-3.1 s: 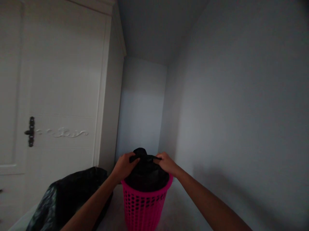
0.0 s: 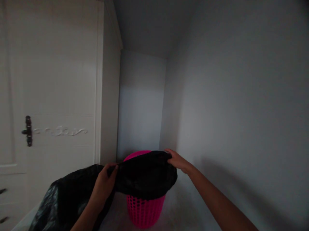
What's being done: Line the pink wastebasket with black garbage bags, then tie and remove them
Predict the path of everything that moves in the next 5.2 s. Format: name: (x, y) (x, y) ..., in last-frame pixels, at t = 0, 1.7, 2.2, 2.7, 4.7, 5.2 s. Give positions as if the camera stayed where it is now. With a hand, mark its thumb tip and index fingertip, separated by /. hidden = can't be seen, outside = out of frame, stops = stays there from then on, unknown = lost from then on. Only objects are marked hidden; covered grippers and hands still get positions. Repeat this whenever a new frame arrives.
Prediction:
black garbage bag: (145, 175) (145, 175) (144, 177) (146, 182) (145, 179) (145, 180)
left hand: (122, 165)/(119, 166) (125, 159)/(126, 161) unknown
right hand: (169, 162)/(163, 150) (161, 158)/(160, 161) (162, 160)/(162, 164) (167, 170)/(164, 171) (164, 193)/(160, 188) (163, 194)/(160, 188)

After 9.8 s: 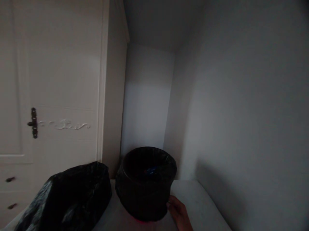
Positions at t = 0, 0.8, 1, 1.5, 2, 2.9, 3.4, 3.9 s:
black garbage bag: (146, 184) (148, 174) (147, 171) (148, 172) (148, 174) (147, 160) (148, 159) (151, 159)
right hand: (167, 202)/(164, 199) (184, 185)/(180, 178) (186, 184)/(180, 177) (172, 189)/(175, 170) (166, 187)/(168, 181) (157, 123)/(156, 125) (159, 128)/(154, 127) (161, 149)/(164, 149)

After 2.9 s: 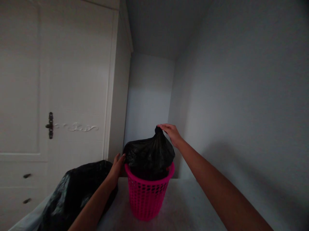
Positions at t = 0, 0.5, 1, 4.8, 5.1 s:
black garbage bag: (150, 156) (151, 156) (153, 156) (148, 163) (149, 164)
left hand: (124, 154)/(121, 152) (134, 147)/(135, 145) (138, 125)/(140, 125) (139, 136)/(150, 141) (152, 148)/(148, 144)
right hand: (159, 125)/(157, 126) (160, 129)/(156, 128) (162, 147)/(165, 147) (155, 139)/(150, 145) (149, 143)/(151, 141)

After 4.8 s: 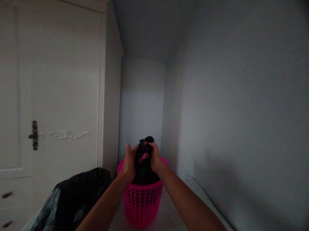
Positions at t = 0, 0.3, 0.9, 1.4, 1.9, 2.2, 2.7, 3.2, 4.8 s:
black garbage bag: (144, 167) (145, 168) (142, 170) (146, 170) (143, 170) (143, 171) (141, 170) (140, 170) (150, 153)
left hand: (133, 141)/(145, 144) (147, 151)/(143, 147) (142, 146)/(142, 153) (138, 164)/(149, 149) (140, 155)/(144, 151) (141, 152)/(141, 154) (143, 151)/(140, 156) (143, 153)/(141, 156) (143, 217)/(123, 193)
right hand: (150, 142)/(145, 148) (144, 146)/(145, 144) (138, 152)/(139, 151) (143, 152)/(143, 153) (142, 160)/(140, 149) (143, 160)/(139, 149) (146, 163)/(141, 149) (140, 162)/(138, 153) (157, 136)/(156, 134)

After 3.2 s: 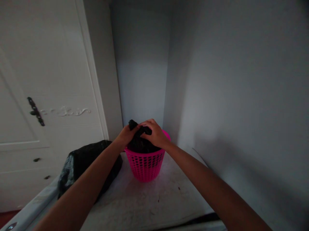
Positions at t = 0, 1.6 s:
black garbage bag: (141, 141) (150, 126)
left hand: (143, 125)/(141, 128) (147, 175)/(128, 159)
right hand: (140, 134)/(138, 125) (158, 110)/(157, 107)

